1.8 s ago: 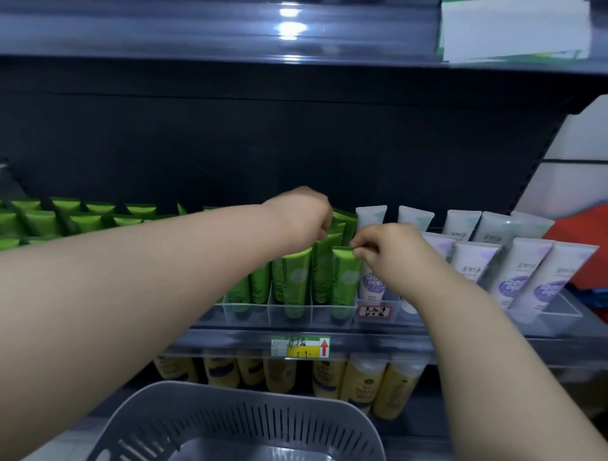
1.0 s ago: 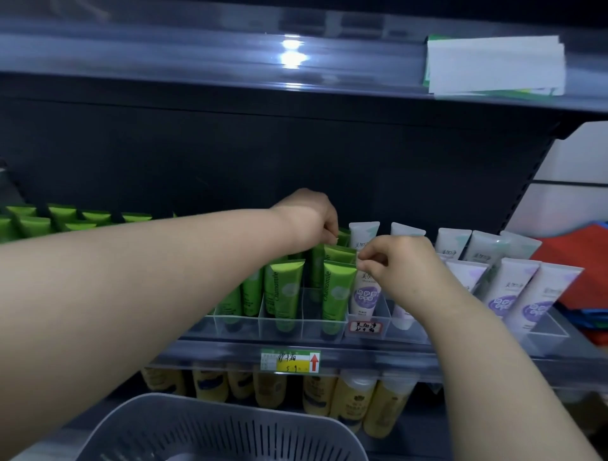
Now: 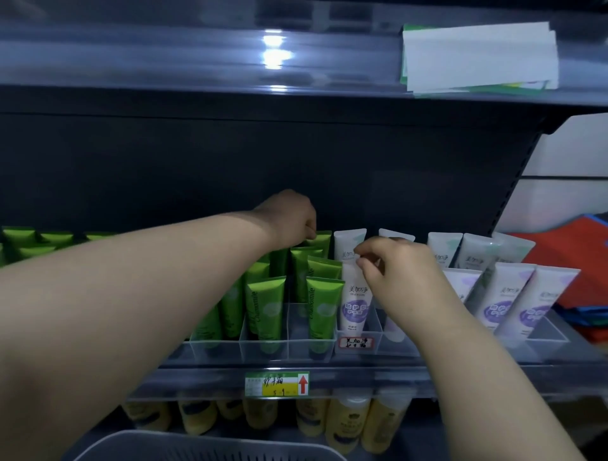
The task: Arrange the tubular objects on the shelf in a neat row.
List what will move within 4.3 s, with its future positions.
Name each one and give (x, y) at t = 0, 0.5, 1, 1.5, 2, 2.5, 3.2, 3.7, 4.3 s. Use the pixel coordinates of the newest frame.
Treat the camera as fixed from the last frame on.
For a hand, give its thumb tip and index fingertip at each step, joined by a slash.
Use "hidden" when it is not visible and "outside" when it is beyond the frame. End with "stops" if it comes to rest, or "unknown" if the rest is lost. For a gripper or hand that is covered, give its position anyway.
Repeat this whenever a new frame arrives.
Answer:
green hand cream tube: (321, 241) (320, 243) (324, 249) (317, 255) hidden hidden hidden (318, 253) (321, 256)
white and purple tube: (355, 302) (355, 302) (355, 302) (356, 302) (369, 305) (364, 323) stops
left hand: (316, 230)/(314, 230) (317, 230)/(315, 222) (327, 231)/(328, 234) (333, 246)/(335, 242) (325, 257)/(322, 255) (328, 257)/(326, 254) (327, 257)/(325, 254) (324, 241)/(324, 239) (328, 243)/(327, 240)
right hand: (361, 253)/(353, 243) (358, 245)/(347, 233) (371, 257)/(360, 242) (378, 267)/(363, 258) (402, 270)/(381, 261) (351, 254)/(344, 250) (335, 274)/(327, 268) (352, 253)/(351, 260) (350, 253)/(350, 262)

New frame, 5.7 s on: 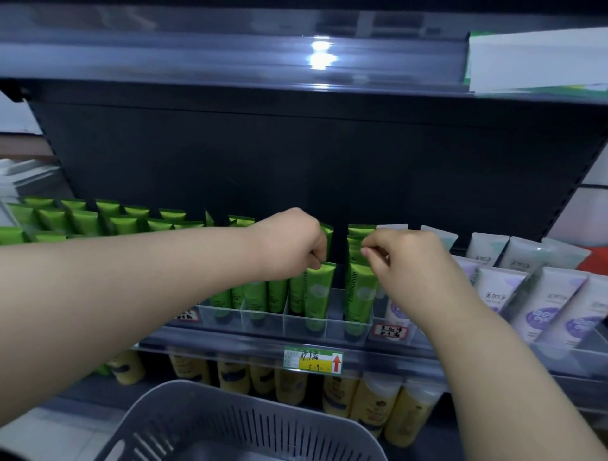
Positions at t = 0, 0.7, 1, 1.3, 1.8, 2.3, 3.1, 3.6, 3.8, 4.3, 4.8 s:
green hand cream tube: (297, 293) (297, 293) (297, 263) (317, 251) stops
green hand cream tube: hidden (308, 237) (306, 239) (305, 240) (302, 243) (308, 241) (321, 239) stops
left hand: (318, 260)/(321, 259) (305, 232)/(309, 222) (309, 240)/(309, 239) (325, 238)/(324, 236) (322, 225)/(322, 222) (312, 228)/(314, 225) (321, 221)/(326, 215) (329, 223)/(330, 221) (325, 225)/(327, 220) (317, 223)/(320, 219) (320, 224)/(322, 217)
right hand: (363, 243)/(357, 245) (359, 253)/(354, 251) (351, 256)/(350, 255) (354, 257)/(351, 257) (357, 259)/(355, 259) (351, 259)/(348, 258) (339, 267)/(341, 267) (345, 270)/(341, 269) (342, 266)/(340, 266) (348, 268)/(345, 259) (351, 265)/(347, 259)

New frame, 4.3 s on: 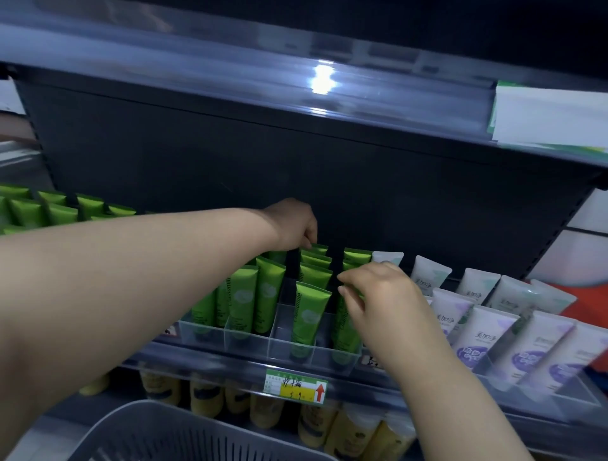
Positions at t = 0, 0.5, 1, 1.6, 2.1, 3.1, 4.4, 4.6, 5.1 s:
green hand cream tube: (268, 293) (268, 293) (268, 293) (268, 293) (272, 293) (288, 272) stops
green hand cream tube: hidden hidden hidden hidden hidden (303, 261) (266, 253) (275, 254) (279, 256)
left hand: (312, 243)/(316, 238) (316, 244)/(318, 237) (299, 224)/(305, 213) (225, 260)/(235, 239) (229, 266)/(239, 258) (252, 285)/(262, 273) (167, 258)/(179, 242) stops
right hand: (343, 296)/(341, 287) (346, 293)/(343, 286) (337, 302)/(335, 290) (297, 280)/(291, 264) (281, 262)/(276, 260) (287, 240)/(289, 236) (271, 239)/(271, 240) (278, 251)/(277, 249) (282, 231)/(274, 234)

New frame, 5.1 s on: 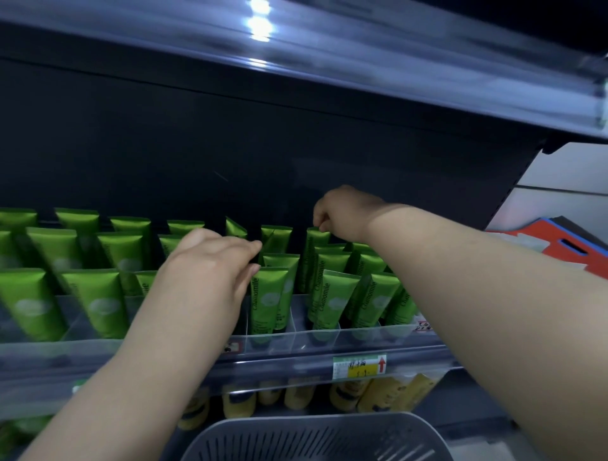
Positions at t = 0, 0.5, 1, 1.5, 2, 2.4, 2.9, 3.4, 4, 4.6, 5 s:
green hand cream tube: (266, 301) (266, 301) (266, 301) (266, 301) (266, 301) (266, 301) (266, 301) (265, 301) (282, 303) stops
green hand cream tube: (287, 273) (287, 273) (287, 273) (287, 273) (287, 273) (287, 273) (287, 273) (287, 273) (287, 273) (281, 260) (284, 261)
left hand: (252, 272)/(252, 253) (247, 271)/(249, 253) (248, 285)/(254, 261) (248, 284)/(254, 260) (250, 284)/(256, 261) (252, 285)/(258, 261) (249, 284)/(256, 260) (235, 280)/(240, 256) (231, 275)/(237, 253) stops
right hand: (326, 222)/(314, 226) (322, 223)/(318, 222) (315, 236)/(309, 235) (327, 238)/(322, 240) (331, 255)/(323, 249) (334, 283)/(325, 274) (332, 285)/(321, 273) (269, 270)/(263, 259) (278, 270)/(280, 259) (288, 244)/(283, 244) (290, 248)/(285, 248)

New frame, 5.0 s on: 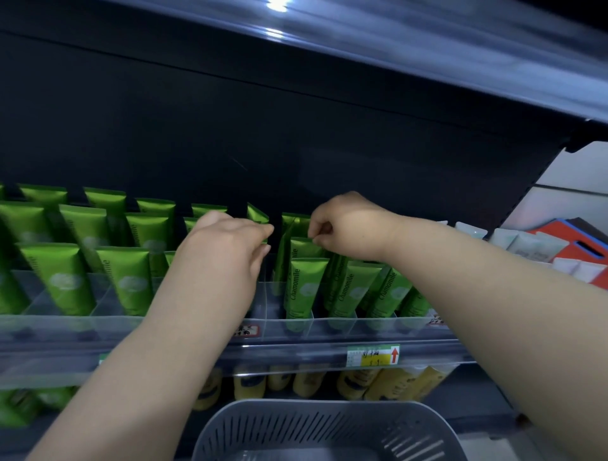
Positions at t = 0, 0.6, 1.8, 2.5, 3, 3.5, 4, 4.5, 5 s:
green hand cream tube: (284, 249) (288, 238) (303, 234) stops
green hand cream tube: hidden hidden (235, 285) (235, 285) (235, 285) (254, 287) stops
green hand cream tube: hidden (252, 254) (252, 254) (252, 254) (241, 248) (241, 249) (246, 248) (254, 248) (257, 245)
left hand: (256, 256)/(263, 235) (246, 257)/(253, 234) (223, 259)/(234, 233) (214, 260)/(226, 234) (199, 259)/(208, 233) (208, 266)/(223, 243) (173, 250)/(184, 227) (178, 254)/(189, 232) (189, 253)/(201, 229)
right hand: (312, 236)/(306, 236) (293, 218)/(281, 215) (299, 211)/(293, 211) (307, 214)/(297, 211) (245, 231)/(237, 228) (262, 257)/(253, 250) (247, 233)/(241, 228) (251, 236)/(251, 230) (255, 216)/(251, 217)

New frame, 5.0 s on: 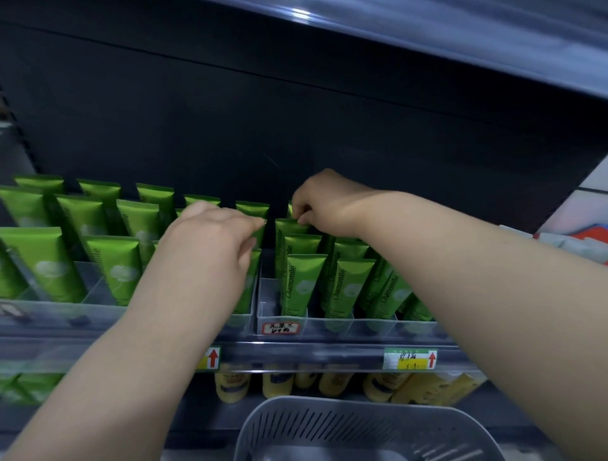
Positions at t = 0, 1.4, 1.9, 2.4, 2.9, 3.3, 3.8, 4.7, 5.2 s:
green hand cream tube: hidden hidden hidden hidden (403, 241) (403, 241) (399, 240) (392, 237) (387, 237)
left hand: (240, 250)/(252, 226) (238, 245)/(249, 223) (250, 243)/(258, 222) (361, 318)/(379, 279) (441, 401)/(452, 347) (450, 380)/(458, 324) (438, 244)/(435, 226) (386, 221)/(385, 223) (392, 228)/(385, 219)
right hand: (299, 214)/(293, 215) (304, 205)/(296, 199) (303, 198)/(299, 182) (407, 295)/(397, 265) (510, 359)/(500, 313) (559, 356)/(548, 307) (533, 312)/(526, 254) (518, 306)/(515, 247) (512, 312)/(508, 253)

